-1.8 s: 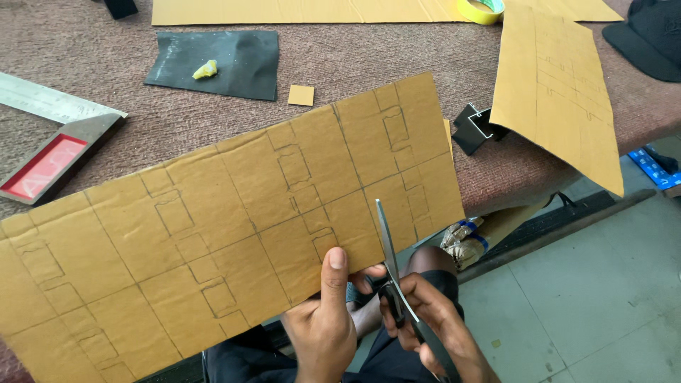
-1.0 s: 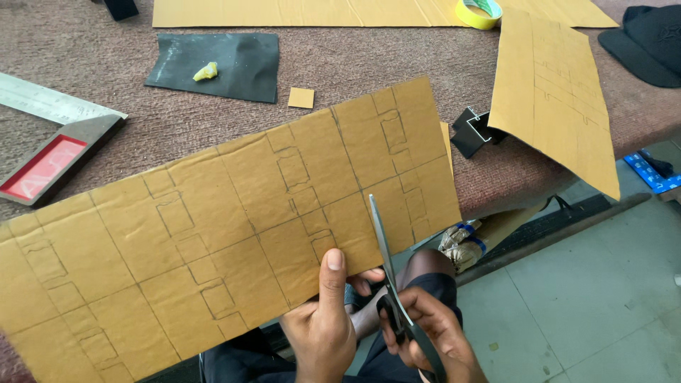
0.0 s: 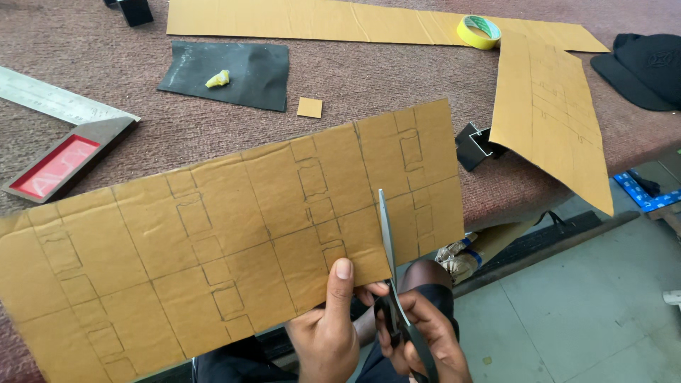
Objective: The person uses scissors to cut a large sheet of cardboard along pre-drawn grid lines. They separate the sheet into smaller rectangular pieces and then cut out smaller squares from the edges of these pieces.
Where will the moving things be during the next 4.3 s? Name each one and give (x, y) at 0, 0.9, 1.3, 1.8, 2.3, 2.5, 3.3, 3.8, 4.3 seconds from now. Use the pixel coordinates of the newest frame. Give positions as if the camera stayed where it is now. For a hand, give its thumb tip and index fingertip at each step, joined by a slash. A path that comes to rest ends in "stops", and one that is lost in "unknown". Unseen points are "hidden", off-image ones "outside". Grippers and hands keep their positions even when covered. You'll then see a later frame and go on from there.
black-handled scissors: (393, 283) (391, 277) (387, 270) (389, 263) (389, 261) (388, 260) (386, 251) (387, 243) (385, 233)
grid-marked cardboard sheet: (232, 253) (232, 256) (232, 254) (236, 253) (235, 254) (235, 254) (238, 257) (237, 258) (203, 264)
right hand: (408, 347)/(384, 327) (404, 337)/(372, 309) (398, 331)/(373, 311) (403, 325)/(378, 308) (393, 317)/(377, 304) (395, 319)/(378, 305) (393, 315)/(379, 299) (399, 304)/(376, 285) (394, 293)/(384, 282)

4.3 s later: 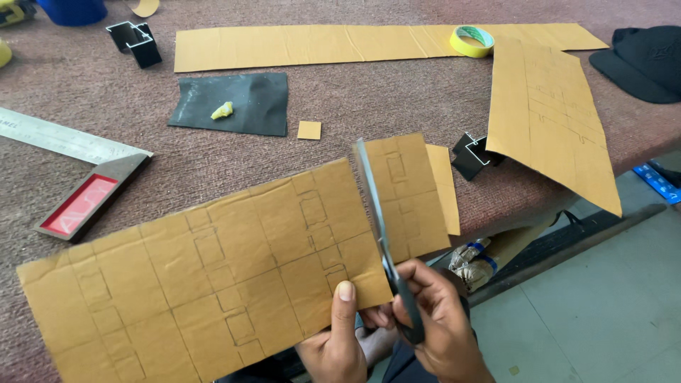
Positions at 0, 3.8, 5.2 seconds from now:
black-handled scissors: (384, 247) (421, 312) (421, 336)
grid-marked cardboard sheet: (213, 287) (257, 275) (306, 264)
small rectangular cardboard piece: (404, 198) (441, 194) (441, 194)
left hand: (348, 290)/(379, 325) (311, 311)/(373, 310) (333, 304)/(368, 344)
right hand: (395, 306)/(387, 296) (442, 361)/(420, 352) (433, 359)/(418, 354)

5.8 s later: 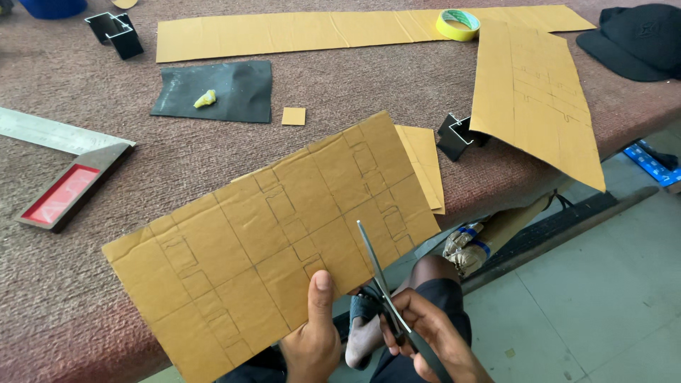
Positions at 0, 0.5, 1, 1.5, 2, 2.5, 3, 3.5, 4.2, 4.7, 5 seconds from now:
black-handled scissors: (388, 299) (386, 300) (385, 299) (384, 300) (383, 301) (381, 300) (383, 292) (381, 278) (389, 279) stops
grid-marked cardboard sheet: (277, 247) (280, 248) (280, 250) (280, 250) (281, 250) (280, 251) (287, 250) (295, 257) (305, 266) (304, 266) (305, 273)
left hand: (323, 284)/(304, 262) (325, 283)/(312, 266) (324, 284)/(310, 264) (324, 283)/(306, 263) (324, 282)/(308, 263) (323, 284)/(309, 264) (307, 288)/(273, 269) (319, 298)/(278, 280) (327, 304)/(294, 285) (324, 305)/(291, 286) (330, 310)/(298, 292)
right hand: (403, 342)/(386, 329) (419, 361)/(384, 329) (416, 357)/(385, 333) (408, 353)/(387, 342) (402, 353)/(385, 343) (400, 358)/(390, 345) (399, 350)/(386, 339) (395, 337)/(374, 319) (408, 334)/(378, 318) (405, 337)/(380, 320) (408, 334)/(382, 305)

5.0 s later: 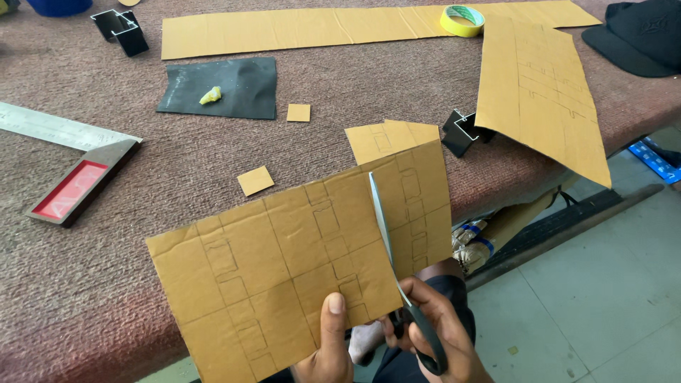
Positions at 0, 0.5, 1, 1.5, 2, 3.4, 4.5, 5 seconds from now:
black-handled scissors: (396, 273) (395, 274) (402, 274) (398, 273) (391, 252) (405, 264) (413, 306) (368, 300)
grid-marked cardboard sheet: (311, 268) (311, 269) (315, 276) (309, 280) (273, 275) (220, 288) (305, 229) (304, 224)
small rectangular cardboard piece: hidden hidden hidden hidden (410, 194) (395, 176) stops
left hand: (336, 305)/(304, 287) (335, 305)/(295, 290) (344, 309)/(295, 290) (344, 312)/(299, 296) (338, 297)/(302, 276) (281, 292)/(313, 297) (311, 301)/(273, 304) (305, 296)/(278, 302)
right hand: (413, 328)/(386, 300) (407, 333)/(386, 309) (417, 332)/(392, 308) (415, 328)/(385, 310) (410, 309)/(388, 296) (421, 331)/(394, 300) (432, 361)/(414, 336) (401, 355)/(369, 332)

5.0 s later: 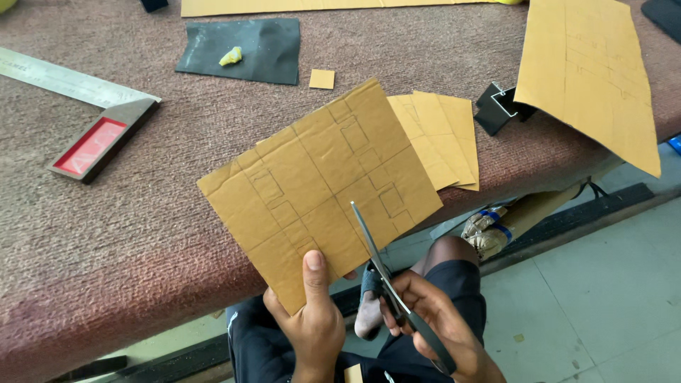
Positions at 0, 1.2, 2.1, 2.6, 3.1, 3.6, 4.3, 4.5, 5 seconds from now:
black-handled scissors: (384, 277) (383, 280) (381, 279) (380, 279) (380, 280) (405, 269) (401, 268) (399, 267) (400, 279)
grid-marked cardboard sheet: (321, 196) (323, 196) (321, 197) (320, 197) (324, 200) (366, 211) (364, 212) (362, 213) (367, 239)
left hand: (320, 268)/(292, 272) (322, 275)/(284, 280) (320, 271)/(285, 279) (321, 273)/(285, 281) (293, 298)/(274, 276) (340, 277)/(348, 323) (339, 278)/(346, 321) (336, 279)/(343, 321) (323, 273)/(336, 297)
right hand: (416, 334)/(383, 308) (415, 332)/(384, 310) (406, 331)/(383, 319) (398, 331)/(386, 322) (399, 330)/(391, 325) (422, 324)/(399, 305) (415, 326)/(399, 307) (409, 322)/(402, 312) (414, 332)/(401, 313)

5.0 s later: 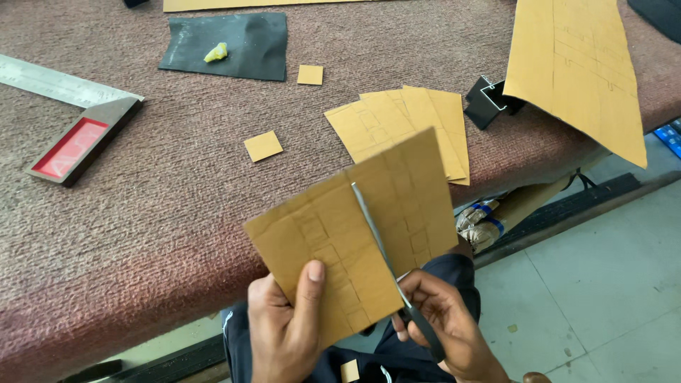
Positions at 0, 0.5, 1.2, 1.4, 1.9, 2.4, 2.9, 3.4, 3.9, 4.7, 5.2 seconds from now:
black-handled scissors: (394, 274) (404, 249) (404, 177) (406, 172) (395, 164) (393, 165) (395, 158) (420, 86) (566, 45) (604, 45) (600, 42)
grid-marked cardboard sheet: (360, 236) (367, 211) (363, 140) (365, 142) (355, 143) (344, 149) (305, 151) (328, 161) (338, 91) (382, 97) (373, 90)
small rectangular cardboard piece: (396, 113) (396, 113) (396, 113) (396, 113) (396, 113) (396, 113) (396, 113) (396, 113) (396, 113) (454, 122) (425, 62)
small rectangular cardboard piece: (362, 130) (362, 130) (362, 130) (362, 130) (362, 130) (362, 130) (362, 130) (362, 130) (362, 130) (435, 132) (353, 75)
small rectangular cardboard piece: hidden hidden hidden hidden hidden (407, 110) (405, 122) (405, 122) (405, 122) (424, 121) (363, 59)
small rectangular cardboard piece: (449, 124) (449, 124) (449, 124) (449, 124) (449, 124) (449, 124) (449, 124) (449, 124) (449, 124) (449, 124) (435, 78)
left hand: (316, 271)/(330, 295) (324, 243)/(340, 260) (323, 166)/(342, 171) (328, 171)/(341, 194) (313, 167)/(338, 175) (313, 164)/(336, 170) (291, 156)/(315, 159) (317, 170)/(328, 167) (329, 75)/(324, 58) (453, 186)/(443, 98) (449, 168)/(437, 129)
right hand: (409, 328)/(396, 309) (421, 311)/(408, 285) (420, 242)/(407, 235) (426, 238)/(399, 222) (415, 231)/(393, 220) (412, 235)/(396, 231) (418, 219)/(411, 198) (426, 151)/(410, 146) (550, 72)/(546, 84) (566, 83)/(563, 81) (562, 80)/(560, 85)

